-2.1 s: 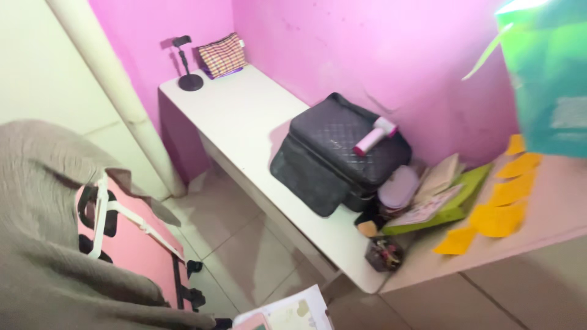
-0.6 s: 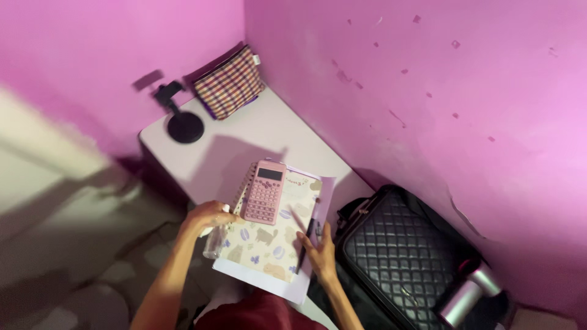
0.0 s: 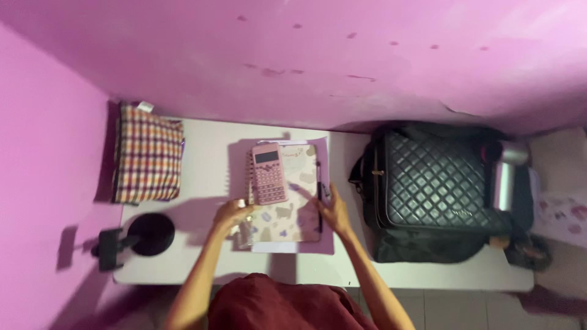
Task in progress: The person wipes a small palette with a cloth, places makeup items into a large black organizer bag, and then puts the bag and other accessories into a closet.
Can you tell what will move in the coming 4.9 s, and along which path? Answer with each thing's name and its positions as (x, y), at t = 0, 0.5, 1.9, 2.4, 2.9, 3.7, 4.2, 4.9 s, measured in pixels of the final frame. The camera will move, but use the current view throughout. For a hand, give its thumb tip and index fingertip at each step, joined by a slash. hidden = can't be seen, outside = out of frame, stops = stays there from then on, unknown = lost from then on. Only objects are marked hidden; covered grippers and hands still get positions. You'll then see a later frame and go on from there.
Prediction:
stack of spiral notebook, papers, pens and pink calculator: (286, 192) (319, 185) (316, 187) (321, 187) stops
small clear spray bottle: (244, 233) (282, 213) (291, 225) (294, 203) (353, 228) (362, 230) (383, 246) (365, 250)
crumpled white tissue: (238, 205) (287, 187) (298, 196) (296, 190) (241, 165) (274, 170) stops
left hand: (257, 207)/(250, 203) (299, 189)/(285, 197) (295, 210)/(306, 190) (296, 174)/(300, 179) (241, 162)/(237, 146) (292, 272)/(289, 242) (345, 273)/(334, 244) (255, 247)/(264, 230)
right hand: (310, 195)/(331, 172) (346, 196)/(366, 175) (344, 191)/(353, 175) (286, 214)/(299, 188) (341, 234)/(345, 223) (351, 237)/(354, 232) (373, 256)/(376, 246) (355, 259)/(358, 250)

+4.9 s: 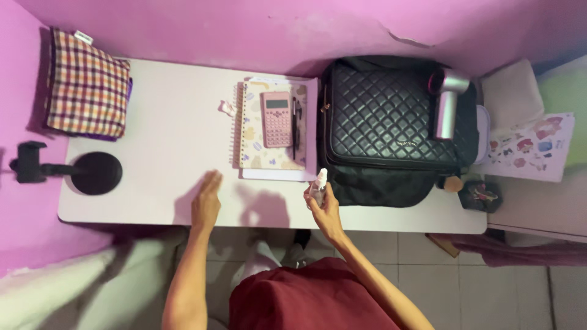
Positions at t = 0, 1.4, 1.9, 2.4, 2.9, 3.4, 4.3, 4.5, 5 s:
small clear spray bottle: (318, 188) (367, 204) (563, 315) outside outside outside outside stops
crumpled white tissue: (227, 108) (332, 195) (513, 247) outside outside outside hidden hidden hidden
left hand: (211, 190)/(221, 172) (331, 198)/(325, 202) (512, 235)/(497, 239) outside outside outside outside outside (479, 252)/(473, 254)
right hand: (307, 196)/(312, 189) (351, 208)/(363, 191) (539, 305)/(549, 306) outside outside outside outside outside (510, 236)/(503, 227)

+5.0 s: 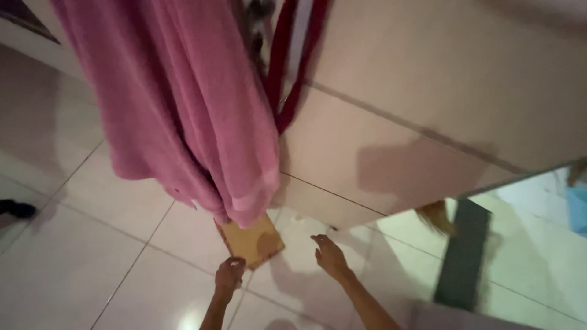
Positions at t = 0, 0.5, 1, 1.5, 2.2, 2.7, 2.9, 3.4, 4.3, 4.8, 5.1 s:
brown envelope with striped edges: (251, 238) (253, 230) (258, 267) (326, 241) (371, 91) outside outside hidden hidden hidden hidden
pink towel: (188, 105) (188, 105) (188, 105) (188, 105) (188, 105) (128, 274) (35, 306) outside (61, 238) (135, 128) (135, 128)
left hand: (247, 247)/(243, 253) (247, 249)/(241, 251) (229, 292)/(238, 288) (36, 177)/(56, 157) outside unknown
right hand: (313, 242)/(307, 225) (299, 221)/(292, 212) (296, 244)/(272, 268) (324, 318)/(326, 283) (431, 192)/(428, 163) outside outside unknown

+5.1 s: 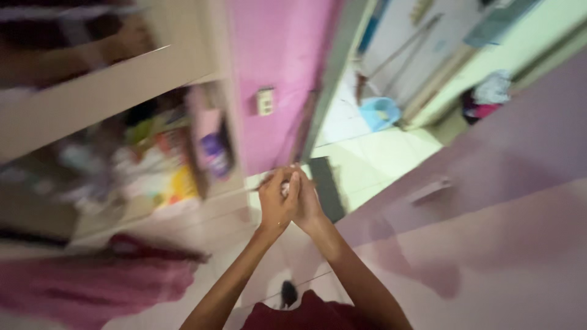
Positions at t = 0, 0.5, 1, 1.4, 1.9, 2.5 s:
crumpled white tissue: (286, 189) (367, 154) (427, 139) (478, 129) (549, 119) outside
left hand: (297, 176)/(295, 172) (381, 122)/(382, 127) (422, 119)/(431, 116) (474, 118)/(499, 115) (548, 110)/(562, 114) outside
right hand: (293, 172)/(277, 173) (376, 146)/(368, 140) (438, 136)/(436, 135) (491, 127)/(484, 124) (554, 123)/(544, 121) outside

